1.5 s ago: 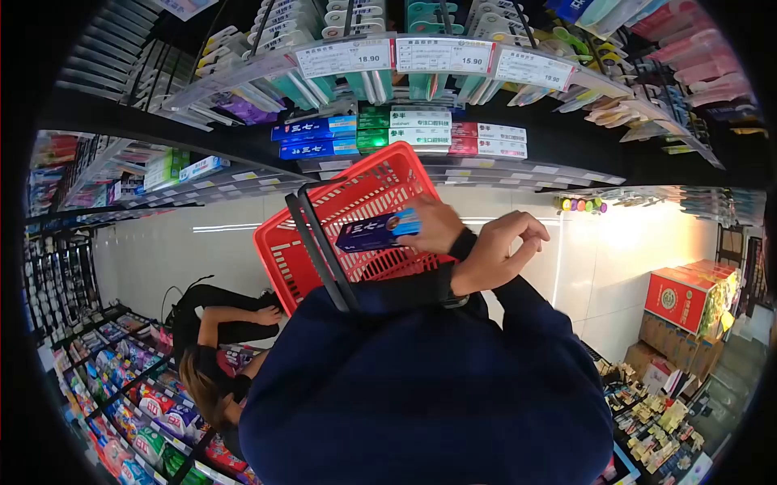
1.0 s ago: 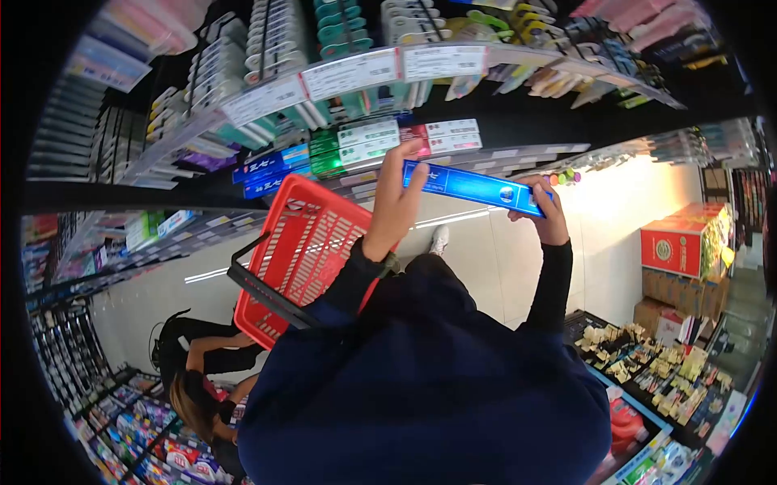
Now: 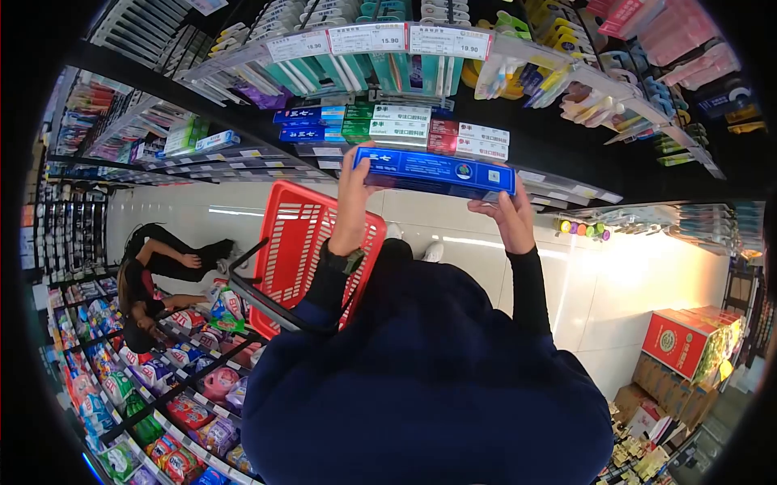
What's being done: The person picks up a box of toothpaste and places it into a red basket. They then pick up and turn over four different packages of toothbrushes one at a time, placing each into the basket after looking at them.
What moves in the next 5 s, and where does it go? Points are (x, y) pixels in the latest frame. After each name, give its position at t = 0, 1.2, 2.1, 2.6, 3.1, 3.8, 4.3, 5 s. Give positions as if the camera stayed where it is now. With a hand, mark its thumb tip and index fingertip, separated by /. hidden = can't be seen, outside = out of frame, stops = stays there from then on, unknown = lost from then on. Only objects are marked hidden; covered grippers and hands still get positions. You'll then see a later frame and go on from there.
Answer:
blue toothpaste box: (433, 172) (327, 164) (309, 129) stops
red shopping basket: (310, 261) (226, 239) (237, 199) (239, 191) (244, 193) (242, 190) (231, 209) (246, 198)
left hand: (366, 159)/(376, 146) (282, 151)/(297, 148) (290, 133)/(295, 132) (294, 132)/(305, 135) (298, 132)/(309, 135) (296, 137)/(305, 138) (245, 145)/(248, 143) (265, 124)/(276, 121)
right hand: (500, 191)/(498, 165) (352, 176)/(376, 128) (334, 123)/(353, 122) (331, 121)/(352, 124) (332, 119)/(355, 126) (330, 137)/(338, 129) (356, 164)/(357, 157) (422, 128)/(443, 124)

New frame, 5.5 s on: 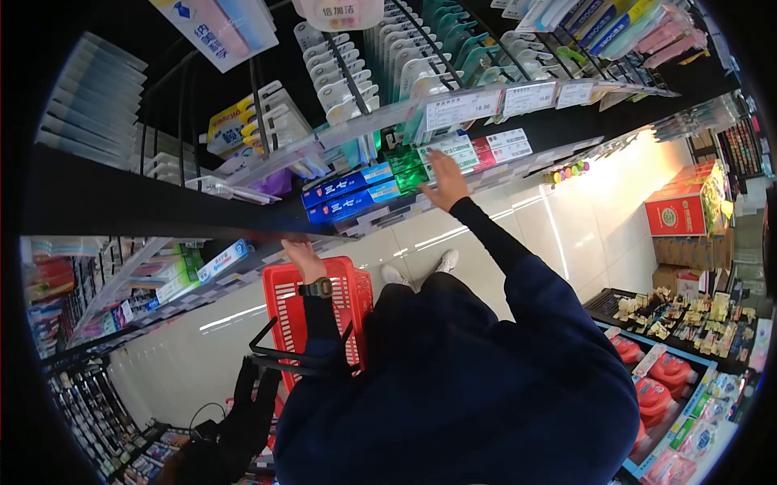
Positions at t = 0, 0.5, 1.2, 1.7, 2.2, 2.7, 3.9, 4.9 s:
red shopping basket: (316, 318) (328, 346) (556, 319) (641, 291) (652, 234) (650, 209) (658, 202) (662, 199)
green dinosaur toothbrush package: hidden hidden hidden (643, 92) (643, 92) (643, 92) (652, 103) (659, 146)
left hand: (282, 234)/(289, 221) (324, 268)/(331, 255) (609, 270)/(609, 272) (670, 293)/(667, 297) (677, 240)/(675, 247) (652, 166)/(650, 180) (657, 159)/(655, 159) (666, 165)/(664, 161)
right hand: (422, 184)/(429, 156) (390, 202)/(365, 166) (498, 285)/(494, 263) (578, 292)/(576, 276) (588, 251)/(583, 238) (612, 164)/(607, 164) (650, 113)/(657, 107) (665, 159)/(662, 156)

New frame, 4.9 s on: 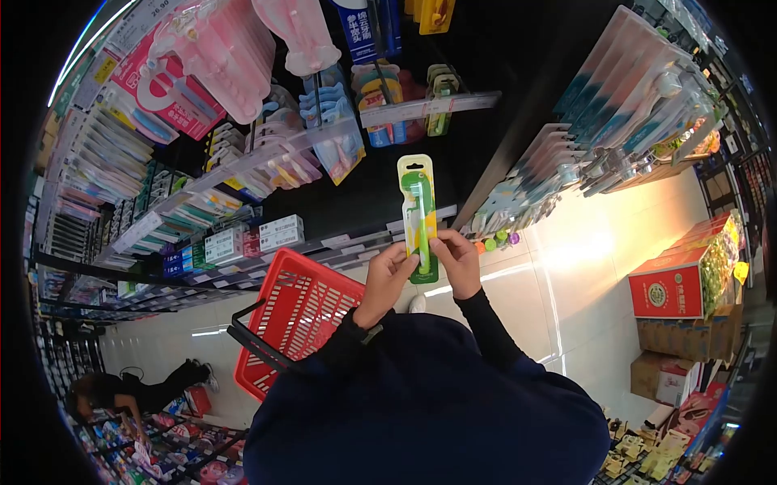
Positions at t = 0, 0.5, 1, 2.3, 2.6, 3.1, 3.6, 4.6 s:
green dinosaur toothbrush package: (419, 218) (417, 218) (416, 220) (414, 233) stops
left hand: (416, 256)/(422, 247) (413, 260)/(420, 256) (410, 258)/(418, 254) (398, 258)/(408, 255) (401, 255)/(412, 253) stops

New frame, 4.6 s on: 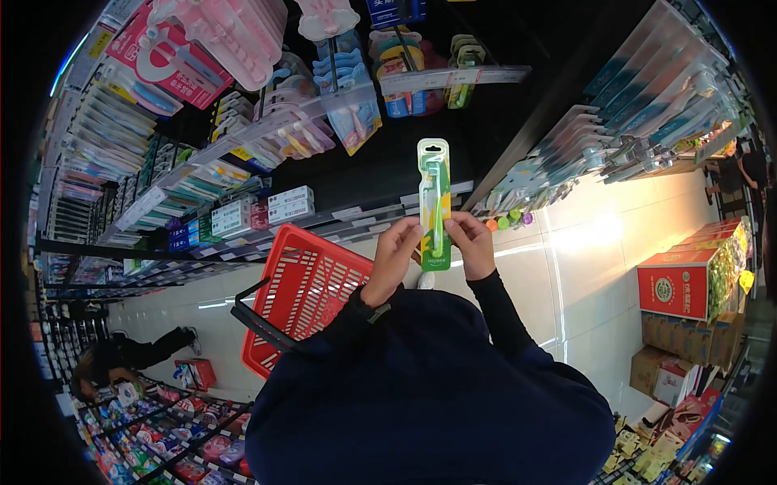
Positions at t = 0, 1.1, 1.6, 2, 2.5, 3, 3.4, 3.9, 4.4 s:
green dinosaur toothbrush package: (435, 205) (436, 202) (438, 202) (438, 202) (452, 219) (449, 216) (446, 214) (450, 213) (449, 220)
left hand: (420, 228)/(429, 225) (421, 227)/(430, 225) (423, 227)/(431, 225) (423, 228)/(431, 225) (440, 251)/(444, 245) (437, 250)/(443, 241) (435, 247)/(441, 238) unknown
right hand: (447, 223)/(444, 218) (448, 224)/(445, 217) (449, 224)/(447, 217) (450, 226)/(447, 218) (472, 183)/(465, 175) (471, 172)/(462, 165) unknown

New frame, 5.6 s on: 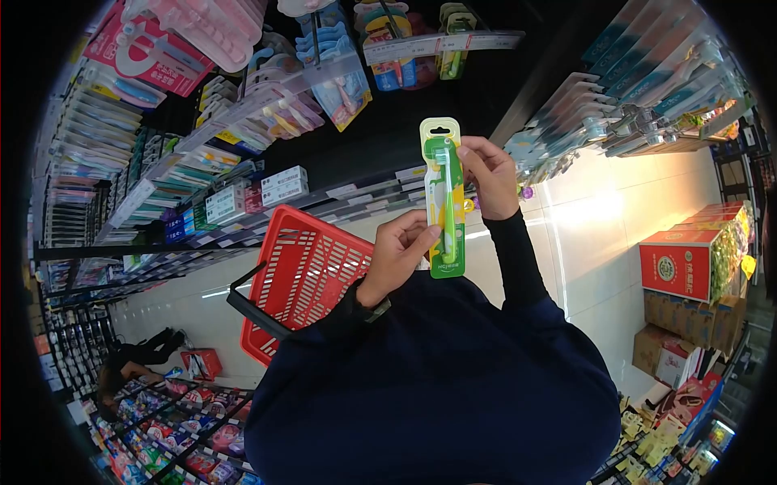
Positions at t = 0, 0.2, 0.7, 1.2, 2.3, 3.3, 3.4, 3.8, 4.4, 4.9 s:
red shopping basket: (302, 279) (303, 279) (302, 275) (300, 275) (301, 276) (299, 278) (299, 278) (297, 278) (265, 284) (230, 295)
green dinosaur toothbrush package: (444, 199) (444, 197) (440, 187) (444, 162) (445, 162) (442, 154) (441, 155) (421, 162) (366, 162) (309, 174)
right hand: (461, 150)/(454, 144) (460, 149)/(453, 143) (457, 145)/(424, 143) (475, 130)/(431, 122) (471, 141)/(428, 129) (468, 132)/(426, 122) (468, 130)/(426, 121) (414, 161)/(417, 140) (370, 185)/(378, 140) (321, 182)/(317, 175)

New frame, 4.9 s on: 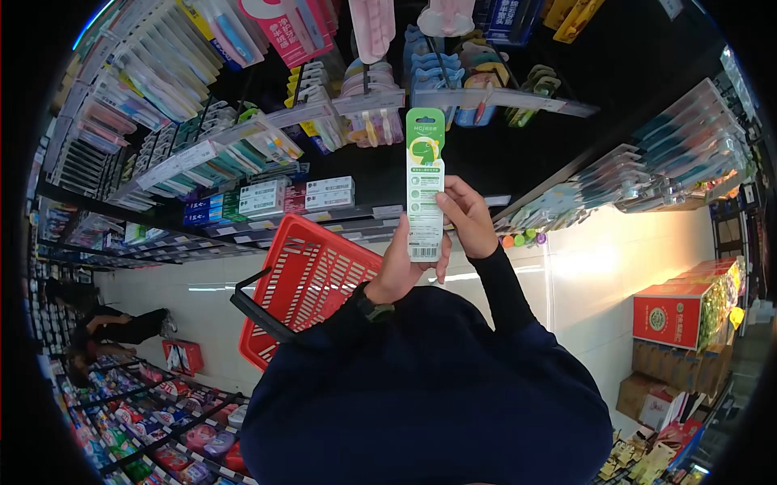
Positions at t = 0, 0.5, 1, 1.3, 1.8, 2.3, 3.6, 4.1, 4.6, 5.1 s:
green dinosaur toothbrush package: (425, 186) (425, 196) (430, 192) (429, 194) (438, 200) (444, 208) (426, 194) (437, 210) (329, 307) (342, 310)
left hand: (399, 210)/(444, 222) (400, 226)/(425, 231) (427, 248)/(432, 230) (425, 247)/(429, 235) (432, 251)/(436, 240) (435, 261)/(439, 248) (409, 227)/(417, 226) (420, 230)/(416, 214) (490, 306)/(494, 296) (491, 302)/(496, 295)
right hand: (438, 195)/(430, 188) (436, 203)/(433, 200) (442, 199)/(438, 197) (440, 201)/(437, 200) (448, 207)/(445, 206) (453, 217)/(450, 216) (436, 197)/(434, 195) (431, 216)/(428, 207) (339, 302)/(334, 291) (339, 299)/(335, 290)

